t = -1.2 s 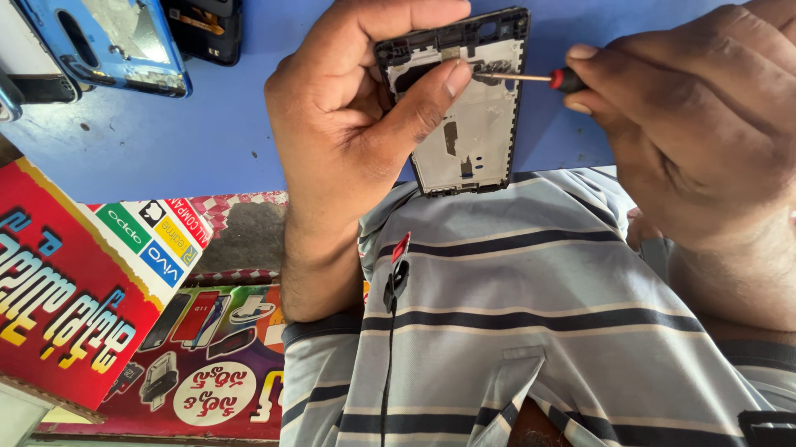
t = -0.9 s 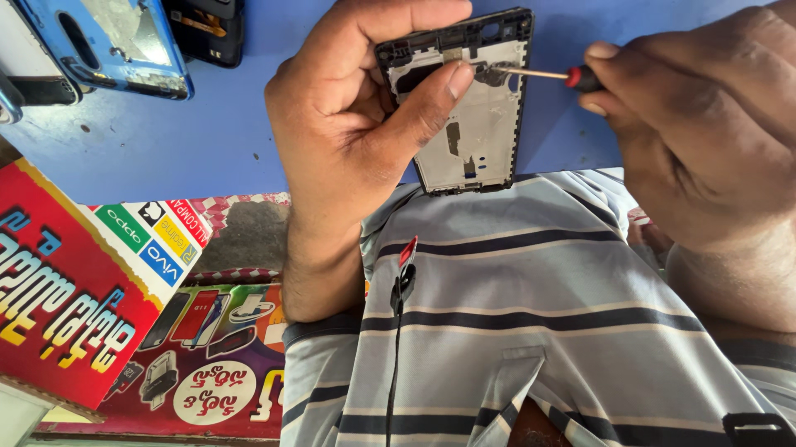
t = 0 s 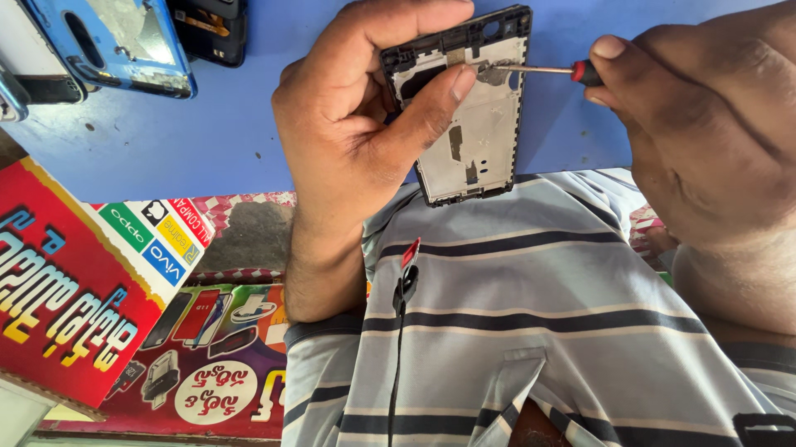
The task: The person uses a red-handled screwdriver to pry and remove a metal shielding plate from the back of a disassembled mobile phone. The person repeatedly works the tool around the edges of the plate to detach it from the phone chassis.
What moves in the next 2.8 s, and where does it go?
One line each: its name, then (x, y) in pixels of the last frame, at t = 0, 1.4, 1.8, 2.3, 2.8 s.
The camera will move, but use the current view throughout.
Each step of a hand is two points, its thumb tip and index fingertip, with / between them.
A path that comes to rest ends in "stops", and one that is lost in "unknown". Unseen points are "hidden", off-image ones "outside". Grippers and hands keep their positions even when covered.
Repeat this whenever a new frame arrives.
red-handled screwdriver: (583, 72) (589, 58) (587, 61) (598, 73) (587, 48)
left hand: (467, 70)/(440, 24) (470, 62)/(442, 14) (461, 68)/(438, 17) (452, 56)/(426, 16) (451, 43)/outside
right hand: (617, 95)/(614, 64) (617, 67)/(608, 48) (620, 59)/(606, 45) (611, 77)/(601, 63) (615, 80)/(607, 56)

